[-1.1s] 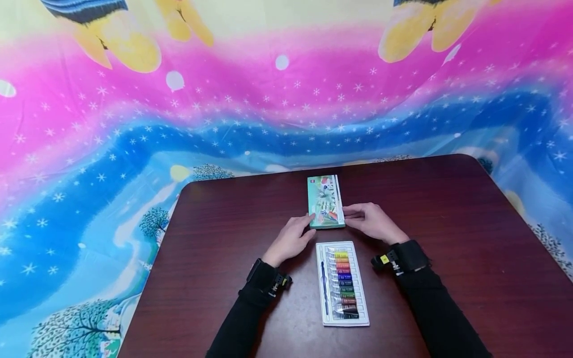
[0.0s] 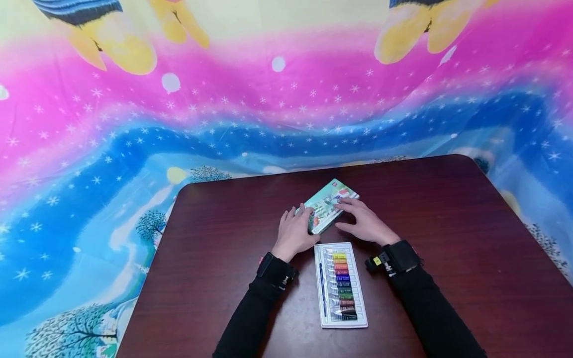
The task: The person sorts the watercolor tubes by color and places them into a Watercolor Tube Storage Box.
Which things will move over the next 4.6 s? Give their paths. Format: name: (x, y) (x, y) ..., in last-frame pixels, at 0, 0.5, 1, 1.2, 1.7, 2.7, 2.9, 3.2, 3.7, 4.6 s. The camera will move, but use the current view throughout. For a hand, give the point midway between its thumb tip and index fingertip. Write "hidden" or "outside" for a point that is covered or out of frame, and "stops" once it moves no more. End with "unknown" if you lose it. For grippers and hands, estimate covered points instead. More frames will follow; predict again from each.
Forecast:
white tray of watercolor tubes: (340, 284) (340, 284) (340, 284) (340, 284) (340, 284) (340, 284) (340, 284) (339, 284) (340, 278) (340, 267)
left hand: (316, 224) (305, 216) (314, 215) (315, 216) (317, 218) (317, 220) (317, 220) (316, 220) (316, 222) (317, 226)
right hand: (338, 215) (350, 205) (348, 214) (347, 215) (345, 215) (343, 218) (346, 232) (347, 287) (347, 296) (350, 282)

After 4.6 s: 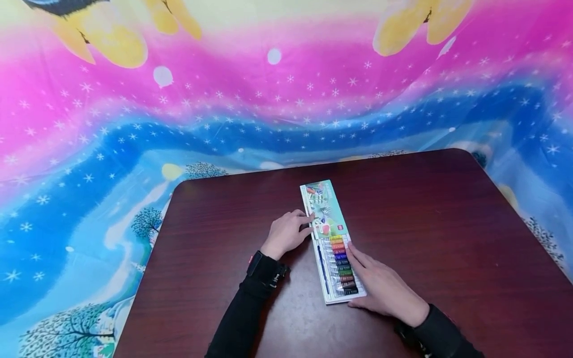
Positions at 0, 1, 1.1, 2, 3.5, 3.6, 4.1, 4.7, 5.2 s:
green illustrated watercolor box: (322, 210) (311, 215) (311, 215) (319, 220) stops
white tray of watercolor tubes: (338, 264) (348, 246) stops
left hand: (314, 223) (306, 233) (304, 233) (308, 229) (302, 229) (302, 229) (299, 226) stops
right hand: (348, 278) (372, 251) (372, 250) (357, 238) (353, 248) stops

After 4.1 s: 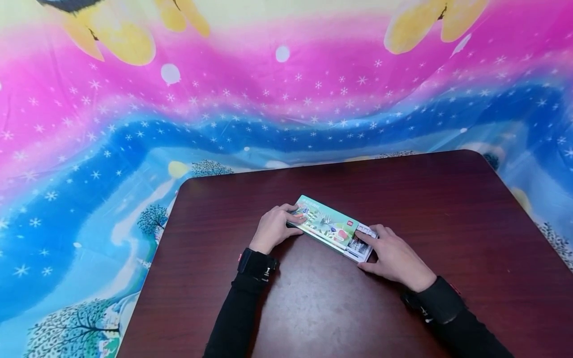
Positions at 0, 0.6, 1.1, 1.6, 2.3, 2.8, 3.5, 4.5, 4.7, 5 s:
green illustrated watercolor box: (325, 222) (323, 221) (323, 222) (326, 232) (332, 231) (332, 230) (332, 231) (332, 226) (331, 223) (331, 218)
right hand: (359, 250) (359, 249) (361, 249) (362, 244) (354, 236) (353, 236) (355, 237) (360, 228) (359, 224) (358, 217)

